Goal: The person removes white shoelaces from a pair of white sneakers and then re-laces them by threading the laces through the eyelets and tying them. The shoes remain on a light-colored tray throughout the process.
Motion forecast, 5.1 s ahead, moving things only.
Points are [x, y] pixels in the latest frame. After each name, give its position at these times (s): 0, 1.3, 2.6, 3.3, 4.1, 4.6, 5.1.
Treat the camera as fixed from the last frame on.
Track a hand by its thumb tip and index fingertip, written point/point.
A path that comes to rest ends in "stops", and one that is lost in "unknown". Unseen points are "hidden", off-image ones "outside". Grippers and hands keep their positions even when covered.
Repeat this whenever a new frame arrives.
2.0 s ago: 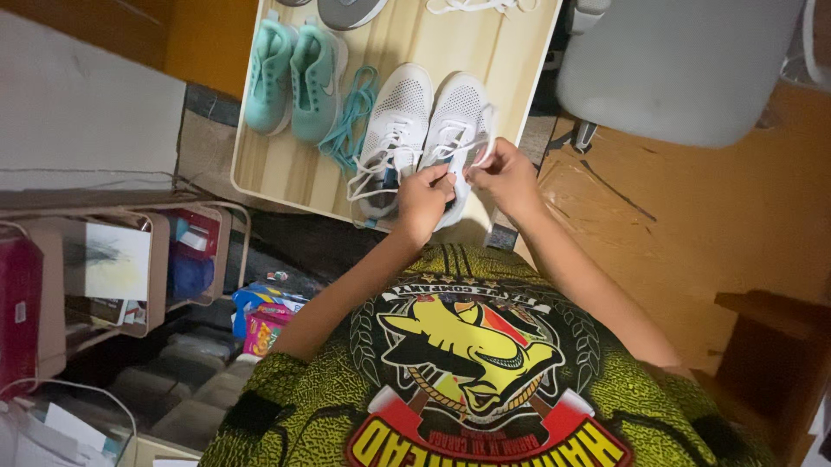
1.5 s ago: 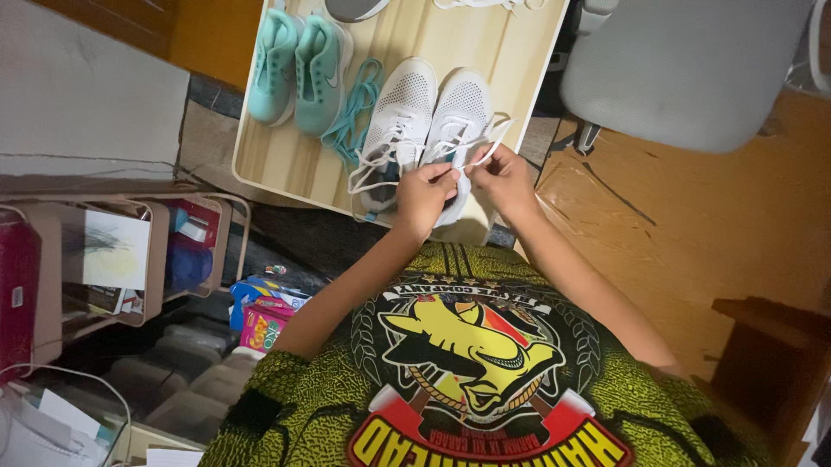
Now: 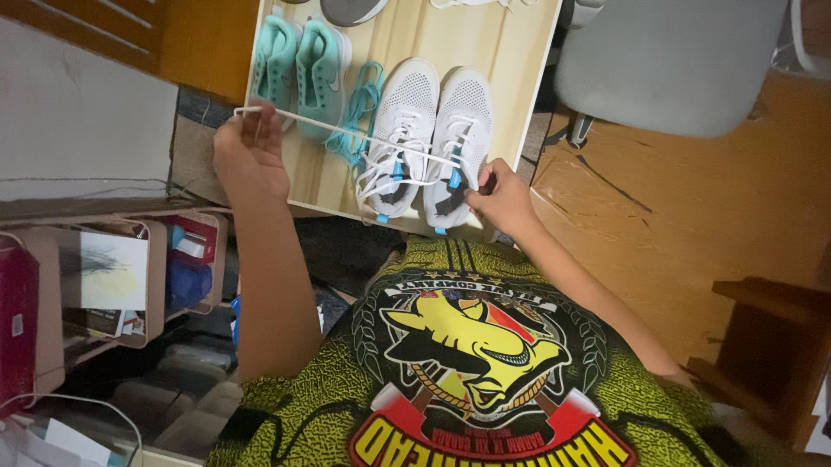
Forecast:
white shoelace: [364, 136] [458, 131] [580, 105] [625, 123] [499, 121] [483, 124] [481, 128]
left hand: [235, 121]/[246, 109] [445, 147]/[439, 131] [447, 148]/[450, 121] [467, 188]/[472, 175] [468, 191]/[476, 150] [465, 172]/[471, 161] [459, 152]/[468, 152]
right hand: [468, 193]/[485, 184] [469, 139]/[463, 133] [742, 104]/[730, 111] outside [492, 126]/[490, 122] [474, 139]/[482, 128] [484, 136]/[499, 121]

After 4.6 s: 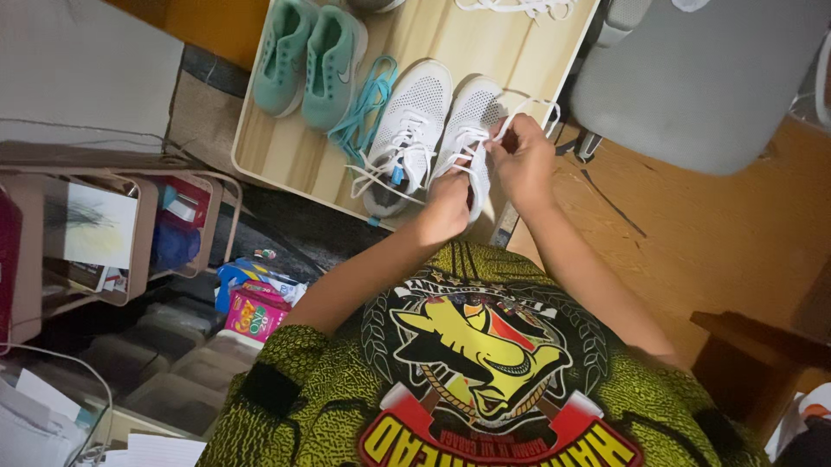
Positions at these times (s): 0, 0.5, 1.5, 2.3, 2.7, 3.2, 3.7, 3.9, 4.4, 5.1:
white sneaker: [467, 147] [467, 147] [470, 146] [473, 148] [476, 149] [479, 147] [486, 145] [480, 153] [480, 164] [473, 147]
white shoelace: [500, 131] [497, 135] [471, 139] [463, 132] [433, 119] [432, 95] [493, 129] [476, 150] [463, 157] [460, 146]
left hand: [471, 175]/[478, 164] [468, 154]/[476, 154] [474, 167]/[479, 172] [477, 163]/[487, 161] [479, 160]/[490, 156] [485, 167]/[491, 162] [480, 187]/[488, 169] stops
right hand: [488, 145]/[499, 135] [499, 143]/[517, 130] [487, 131]/[482, 127] [448, 78]/[439, 75] [414, 115]/[408, 119] [484, 13]/[490, 3] outside [476, 119]/[471, 118] [469, 149]/[460, 147] [476, 163]/[475, 154]

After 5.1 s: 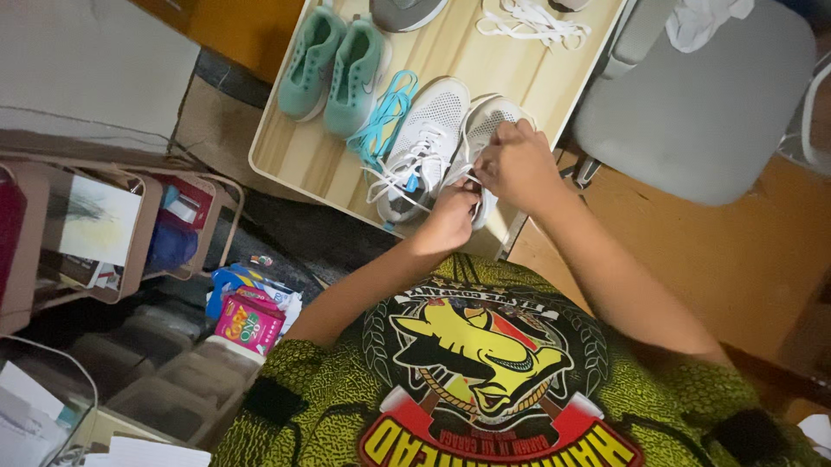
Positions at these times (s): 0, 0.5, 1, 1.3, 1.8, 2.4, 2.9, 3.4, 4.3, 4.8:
white sneaker: [478, 161] [475, 157] [477, 159] [481, 158] [504, 168] [516, 183] [474, 155] [464, 155] [459, 156] [471, 161]
white shoelace: [467, 158] [467, 158] [483, 152] [484, 147] [504, 171] [512, 188] [475, 158] [480, 177] [567, 199] [489, 171]
left hand: [479, 198]/[482, 181] [478, 196]/[479, 178] [475, 195]/[484, 181] [483, 199]/[492, 180] [484, 221]/[496, 197] [486, 227]/[500, 203] [470, 205]/[480, 199] [467, 191]/[469, 170] [464, 189]/[470, 167] [463, 200]/[476, 189]
right hand: [482, 175]/[481, 166] [475, 174]/[484, 169] [534, 223]/[529, 222] [542, 123]/[539, 130] [551, 114]/[541, 117] [571, 124]/[565, 127] [500, 158]/[506, 150] [525, 207]/[522, 207] [716, 283]/[732, 274] [505, 177]/[515, 167]

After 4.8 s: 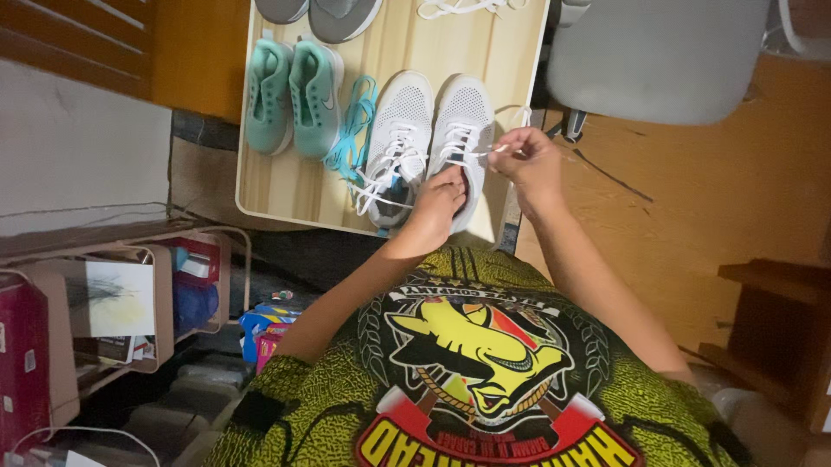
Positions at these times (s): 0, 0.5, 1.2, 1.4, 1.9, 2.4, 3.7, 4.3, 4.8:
white sneaker: [460, 147] [462, 147] [459, 147] [462, 152] [461, 155] [461, 154] [442, 153] stops
white shoelace: [478, 152] [474, 147] [477, 154] [465, 152] [383, 137] [368, 142] [435, 160] stops
left hand: [460, 187]/[470, 173] [461, 185]/[470, 172] [453, 181]/[458, 181] [438, 180]/[441, 177] [228, 114]/[248, 100] [168, 105]/[203, 103] [420, 165]/[407, 136] [419, 168]/[411, 139] [422, 166]/[423, 147]
right hand: [495, 155]/[503, 143] [478, 163]/[484, 154] [465, 204]/[485, 194] [471, 200]/[490, 190] [474, 200]/[492, 189] [476, 199]/[496, 190] [443, 196]/[434, 187] [455, 202]/[447, 182] [449, 193]/[449, 173]

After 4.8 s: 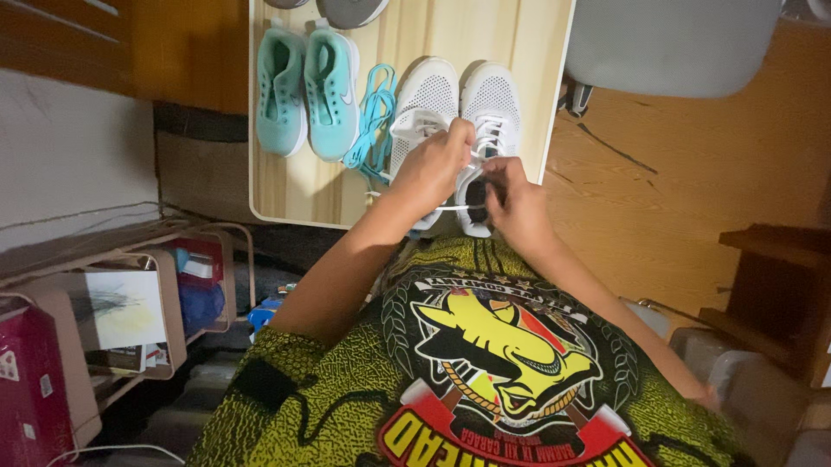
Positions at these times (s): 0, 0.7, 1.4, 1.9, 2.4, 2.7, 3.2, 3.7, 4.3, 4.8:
white sneaker: [488, 143] [488, 140] [477, 139] [471, 137] [468, 149] stops
white shoelace: [479, 150] [475, 150] [526, 152] [519, 117] [451, 147] [448, 151] [465, 146] [446, 174] [469, 119] [459, 135]
left hand: [462, 157]/[465, 138] [473, 180]/[475, 136] [458, 175]/[462, 118] [459, 168]/[468, 141] [447, 117]/[458, 129] [453, 118]/[466, 128] [474, 158]/[485, 144] [468, 128]/[482, 134] [485, 137]/[490, 142] [477, 107]/[485, 126]
right hand: [490, 185]/[491, 164] [488, 178]/[495, 156] [632, 159]/[641, 140] [712, 45]/[727, 36] [448, 198]/[448, 187] [448, 202]/[441, 202] [476, 76]/[462, 82] [481, 213]/[464, 197] [466, 64]/[462, 57] [496, 153]/[493, 149]

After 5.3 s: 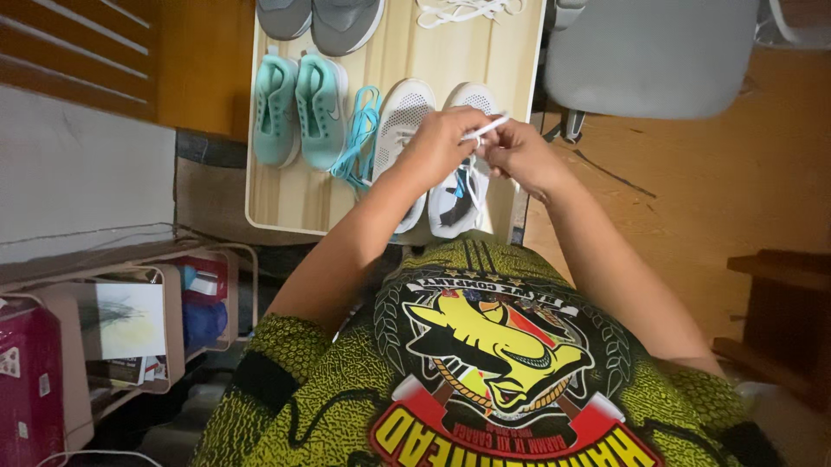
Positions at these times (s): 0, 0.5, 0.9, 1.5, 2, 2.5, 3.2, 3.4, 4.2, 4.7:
white shoelace: [476, 140] [472, 138] [459, 161] [464, 162] [464, 164] [469, 144] [470, 140] [465, 138] [478, 151] [465, 161]
left hand: [479, 142]/[492, 134] [410, 109]/[411, 96] [342, 121]/[309, 96] [439, 166]/[441, 159] [435, 146]/[434, 149] [463, 128]/[475, 121] [475, 139]/[476, 136] [470, 128]/[470, 122] [472, 155]/[473, 151] [427, 176]/[418, 172]
right hand: [481, 152]/[477, 144] [561, 154]/[557, 151] [564, 183]/[567, 184] [489, 172]/[489, 160] [507, 168]/[505, 175] [500, 132]/[486, 125] [478, 138]/[487, 132] [474, 144]/[481, 142] [484, 151]/[474, 140] [517, 152]/[515, 148]

